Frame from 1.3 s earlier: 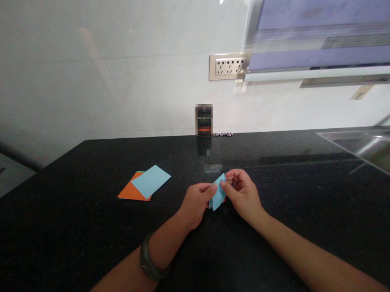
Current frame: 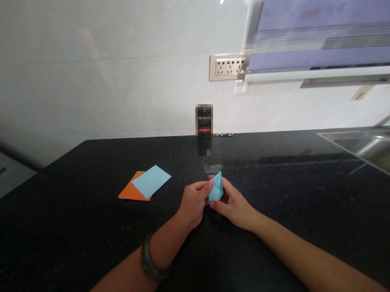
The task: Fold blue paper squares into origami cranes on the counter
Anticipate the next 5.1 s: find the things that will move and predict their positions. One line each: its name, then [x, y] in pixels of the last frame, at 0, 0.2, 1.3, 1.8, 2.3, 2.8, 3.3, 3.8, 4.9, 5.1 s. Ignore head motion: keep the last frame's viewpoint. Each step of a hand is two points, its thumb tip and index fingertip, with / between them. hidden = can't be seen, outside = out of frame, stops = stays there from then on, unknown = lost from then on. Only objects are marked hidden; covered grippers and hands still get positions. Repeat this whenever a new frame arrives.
folded light blue origami paper: [216, 187] [217, 190] [219, 194] [224, 186] [221, 186] [220, 189] [217, 190] [217, 189] [221, 187] [222, 184]
left hand: [214, 182]/[218, 185] [214, 182]/[220, 186] [220, 187]/[223, 194] [221, 189]/[218, 193] [214, 193]/[219, 185] [217, 185]/[217, 198] [214, 182]/[215, 189] [211, 181]/[215, 191] [219, 191]/[220, 195] [217, 193]/[217, 195]
right hand: [211, 204]/[209, 178] [216, 188]/[210, 183] [217, 185]/[213, 187] [225, 177]/[220, 184] [224, 179]/[220, 183] [222, 182]/[216, 186] [221, 183]/[214, 186] [222, 182]/[219, 189] [225, 180]/[220, 186] [226, 177]/[222, 181]

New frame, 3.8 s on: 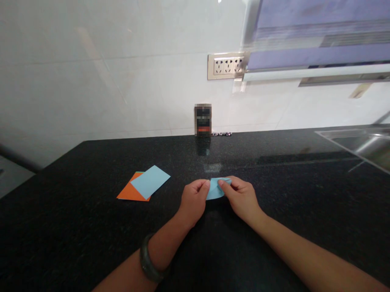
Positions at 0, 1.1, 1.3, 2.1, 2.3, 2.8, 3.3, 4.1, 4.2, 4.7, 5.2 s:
folded light blue origami paper: [216, 188] [220, 186] [221, 184] [214, 188] [214, 189] [213, 188] [213, 189] [212, 191] [213, 191] [221, 206] [209, 185]
left hand: [210, 181]/[214, 190] [218, 191]/[219, 195] [216, 192]/[216, 195] [212, 185]/[215, 192] [212, 185]/[214, 193] [213, 183]/[217, 188] [214, 182]/[218, 188] [215, 184]/[217, 189] [215, 184]/[218, 189] [227, 198]/[230, 205] [208, 180]/[211, 191]
right hand: [221, 181]/[218, 188] [224, 180]/[219, 186] [225, 176]/[221, 180] [219, 182]/[220, 186] [218, 187]/[218, 190] [217, 183]/[217, 183] [214, 185]/[220, 188] [213, 188]/[221, 191] [215, 184]/[218, 188] [217, 182]/[224, 191] [215, 183]/[218, 196]

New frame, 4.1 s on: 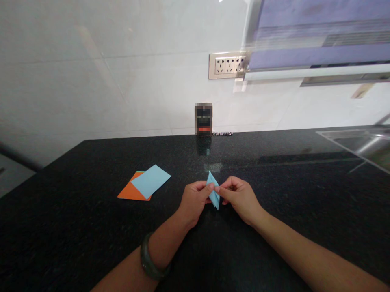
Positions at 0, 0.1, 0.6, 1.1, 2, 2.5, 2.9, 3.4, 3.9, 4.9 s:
folded light blue origami paper: [213, 191] [214, 191] [223, 206] [210, 185] stops
left hand: [216, 184]/[218, 189] [217, 184]/[220, 189] [229, 199]/[232, 205] [209, 180]/[212, 191] [212, 182]/[213, 194] [210, 182]/[213, 193] [210, 182]/[211, 194] stops
right hand: [214, 188]/[223, 191] [217, 184]/[220, 188] [219, 182]/[225, 191] [217, 183]/[219, 196] [213, 189]/[218, 197] [211, 190]/[217, 197] [209, 192]/[218, 197] [211, 190]/[217, 200] [206, 197]/[214, 204] [210, 197]/[219, 206]

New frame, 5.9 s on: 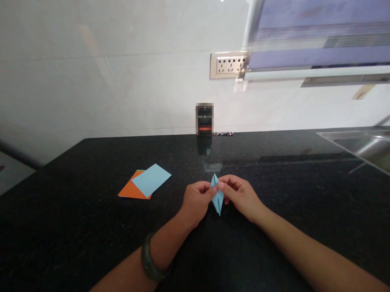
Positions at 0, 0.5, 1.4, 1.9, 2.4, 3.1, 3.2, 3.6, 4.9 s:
folded light blue origami paper: [217, 194] [221, 199] [225, 188] [219, 183] [222, 188] [221, 181] [219, 178] [215, 183] [217, 184]
left hand: [220, 187]/[220, 192] [223, 192]/[225, 198] [227, 192]/[227, 198] [222, 187]/[220, 202] [220, 186]/[220, 198] [213, 182]/[215, 191] [209, 178]/[210, 186] [217, 184]/[208, 175] [222, 189]/[222, 184]
right hand: [218, 185]/[217, 188] [219, 185]/[220, 191] [227, 176]/[231, 188] [221, 182]/[223, 190] [222, 181]/[224, 192] [231, 173]/[231, 178] [230, 174]/[232, 179] [224, 180]/[225, 184] [225, 184]/[223, 182]

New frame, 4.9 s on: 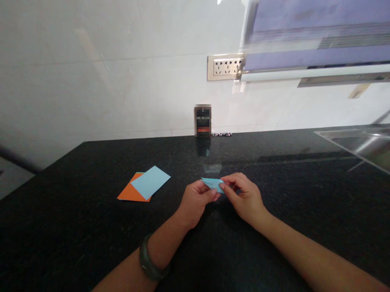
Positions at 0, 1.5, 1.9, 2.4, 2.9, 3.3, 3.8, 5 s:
left hand: [220, 190]/[220, 185] [211, 184]/[213, 182] [215, 187]/[212, 179] [217, 189]/[214, 183] [220, 192]/[213, 176] [213, 187]/[210, 180] [218, 188]/[213, 177] [214, 188]/[215, 187]
right hand: [223, 185]/[221, 184] [222, 196]/[213, 197] [222, 189]/[217, 184] [224, 188]/[222, 189] [223, 187]/[220, 188] [221, 192]/[214, 191] [221, 185]/[221, 186] [219, 187]/[222, 186]

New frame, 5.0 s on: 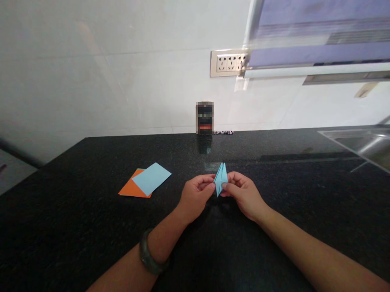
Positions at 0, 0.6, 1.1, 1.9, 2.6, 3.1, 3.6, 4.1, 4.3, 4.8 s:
folded light blue origami paper: [221, 179] [220, 180] [219, 180] [217, 181] [215, 181] [215, 183] [216, 186] [213, 185] stops
right hand: [221, 184]/[224, 183] [220, 183]/[219, 185] [222, 180]/[219, 184] [222, 182]/[217, 185] [220, 186]/[223, 175] [224, 185]/[220, 180] [224, 183]/[221, 185] [223, 185]/[219, 185] [223, 184]/[220, 186] [222, 190]/[215, 188]

